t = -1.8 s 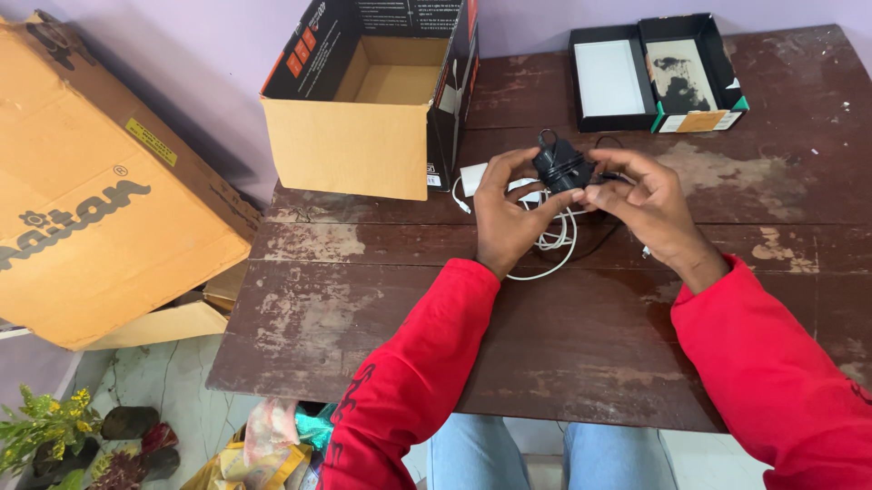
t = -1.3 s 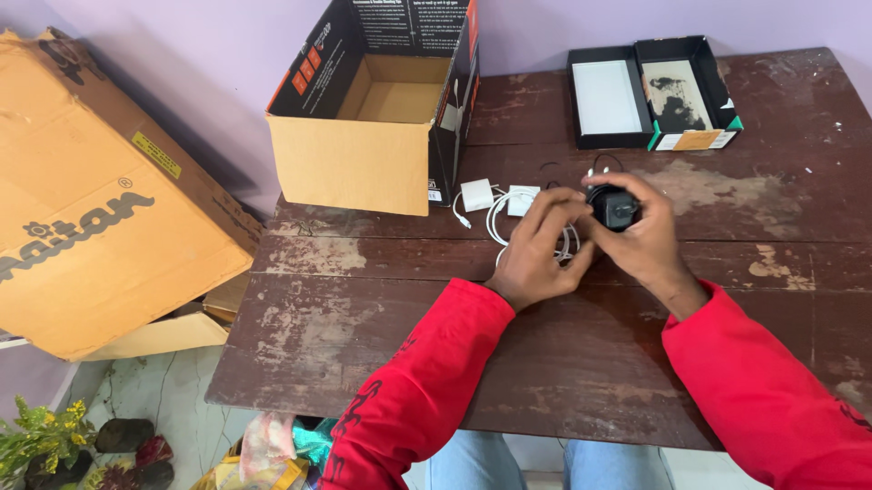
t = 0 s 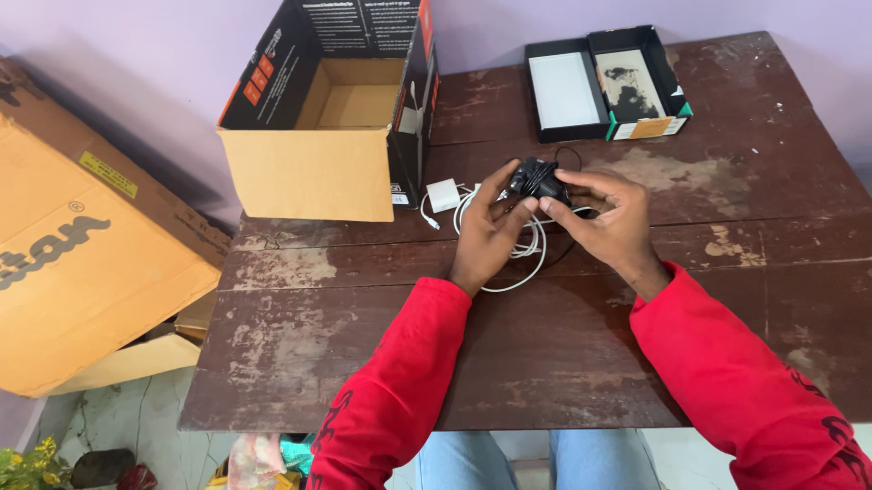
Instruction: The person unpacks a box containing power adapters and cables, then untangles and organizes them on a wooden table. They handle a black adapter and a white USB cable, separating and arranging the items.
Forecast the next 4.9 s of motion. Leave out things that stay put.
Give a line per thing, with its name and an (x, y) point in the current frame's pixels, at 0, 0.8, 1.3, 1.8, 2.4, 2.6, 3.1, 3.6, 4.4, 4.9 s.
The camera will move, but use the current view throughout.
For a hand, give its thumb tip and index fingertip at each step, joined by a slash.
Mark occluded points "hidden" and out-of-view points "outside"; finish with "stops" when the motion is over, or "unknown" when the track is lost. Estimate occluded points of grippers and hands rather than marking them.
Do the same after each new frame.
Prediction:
black adapter with wound cord: (537, 181) (637, 100) (642, 93) (636, 90) (650, 40) stops
black adapter with thin loose cord: hidden (570, 273) (570, 273) (570, 273) (573, 202) (664, 144) outside outside (665, 105) (636, 149)
white USB cable: (529, 242) (529, 242) (529, 242) (529, 242) (537, 262) (547, 278) (602, 237) (571, 326) (521, 282) (529, 311)
white charger: (443, 195) (443, 195) (443, 195) (443, 195) (443, 195) (443, 195) (458, 204) (465, 204) (466, 200) (467, 196)
white charger: (482, 262) (482, 262) (482, 262) (482, 262) (482, 262) (482, 262) (503, 185) (531, 192) stops
left hand: (533, 204)/(515, 162) (548, 317)/(537, 271) (549, 336)/(538, 286) (551, 313)/(545, 271) (521, 257)/(530, 245) (530, 260)/(533, 254) (518, 230)/(508, 203) (569, 245)/(603, 247) (490, 212)/(493, 217) (508, 201)/(510, 190)
right hand: (549, 202)/(558, 171) (627, 117)/(649, 106) (631, 113)/(653, 102) (628, 118)/(628, 100) (555, 219)/(564, 171) (673, 138)/(658, 120) outside outside outside (576, 160)/(589, 115)

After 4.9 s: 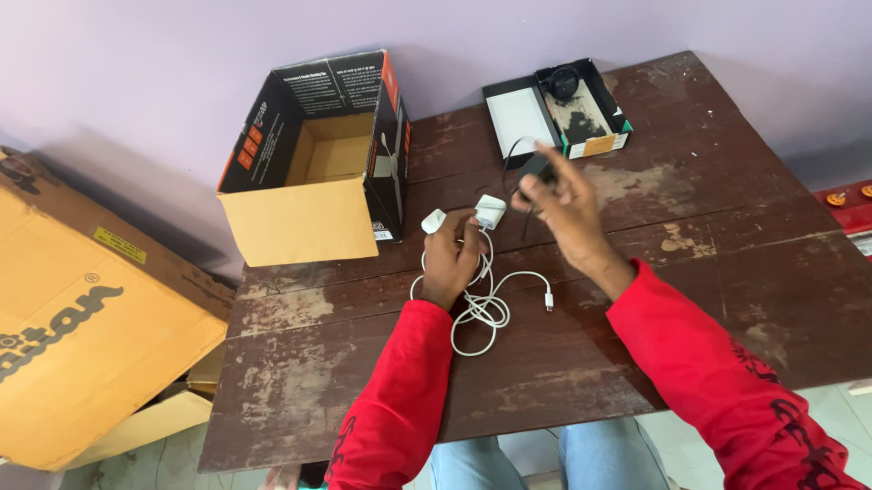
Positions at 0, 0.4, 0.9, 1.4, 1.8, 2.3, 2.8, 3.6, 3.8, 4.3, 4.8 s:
black adapter with thin loose cord: (534, 173) (507, 213) (480, 213) (481, 214) (482, 215) (475, 236) (459, 249) (459, 227) (463, 227) (463, 222) (449, 215)
white charger: (433, 220) (391, 234) stops
left hand: (476, 221)/(477, 212) (477, 217)/(474, 206) (478, 220)/(478, 214) (480, 220)/(480, 216) (481, 221)/(481, 218) (471, 240)/(471, 238) (462, 256)/(462, 256) (468, 230)/(470, 228) (470, 228)/(471, 227) (473, 224)/(473, 224) (458, 215)/(459, 211)
right hand: (524, 181)/(532, 142) (498, 227)/(504, 197) (508, 226)/(511, 196) (513, 224)/(513, 203) (514, 224)/(513, 206) (504, 245)/(504, 227) (493, 262)/(493, 245) (501, 233)/(500, 216) (502, 232)/(501, 215) (505, 226)/(503, 208) (508, 217)/(510, 203)

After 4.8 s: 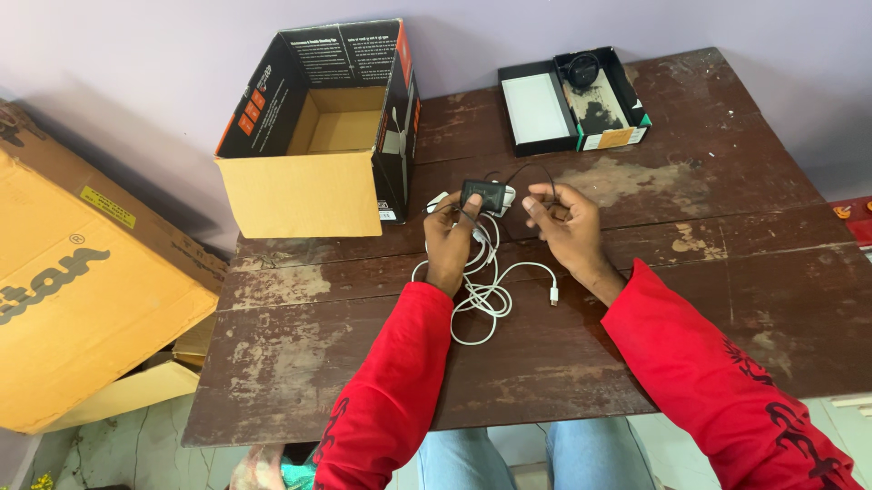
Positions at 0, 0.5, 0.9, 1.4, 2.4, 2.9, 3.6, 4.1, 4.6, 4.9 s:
black adapter with thin loose cord: (482, 195) (468, 189) (480, 194) (498, 198) (507, 202) (511, 199) (520, 224) (523, 237) (525, 236) (514, 221)
left hand: (476, 199)/(477, 194) (454, 190)/(465, 195) (472, 194)/(475, 193) (486, 203)/(485, 193) (502, 213)/(494, 191) (496, 205)/(502, 188) (505, 216)/(516, 206) (519, 244)/(521, 220) (519, 247)/(521, 212) (508, 234)/(503, 212)
right hand: (528, 205)/(530, 190) (558, 182)/(558, 174) (542, 198)/(536, 192) (546, 197)/(551, 169) (519, 250)/(519, 249) (517, 237)/(513, 221) (537, 237)/(527, 226) (540, 237)/(527, 226) (542, 233)/(533, 217) (538, 233)/(534, 217)

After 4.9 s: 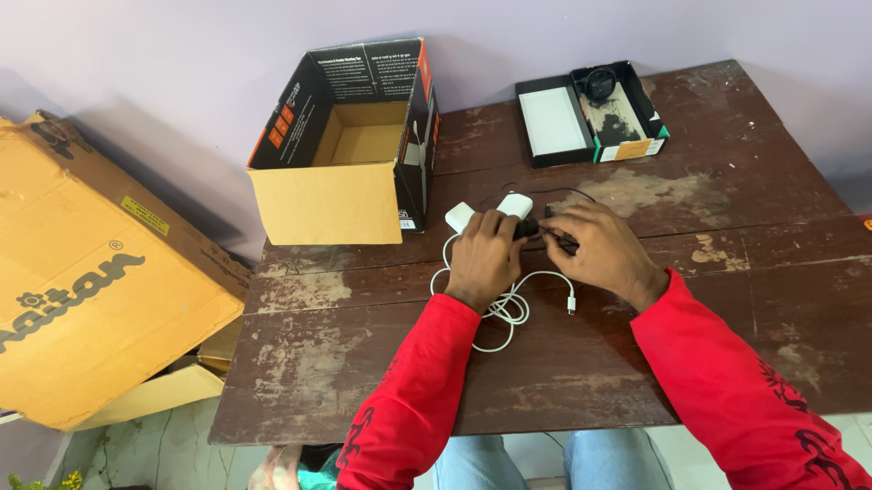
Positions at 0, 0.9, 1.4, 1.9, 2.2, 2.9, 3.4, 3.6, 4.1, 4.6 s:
black adapter with thin loose cord: (526, 227) (514, 209) (506, 207) (513, 209) (512, 212) (506, 206) (507, 199) (509, 200) (538, 238) (533, 235)
left hand: (519, 240)/(514, 218) (512, 221)/(504, 202) (498, 211)/(495, 193) (504, 217)/(502, 195) (510, 219)/(502, 198) (507, 216)/(497, 194) (503, 209)/(498, 190) (501, 208)/(502, 190) (531, 237)/(539, 217) (529, 241)/(533, 218)
right hand: (549, 239)/(545, 223) (534, 236)/(516, 235) (528, 240)/(516, 244) (526, 244)/(517, 245) (523, 249)/(516, 245) (526, 248)/(528, 239) (526, 249)/(517, 264) (537, 240)/(526, 250) (561, 229)/(552, 224) (562, 230)/(557, 220)

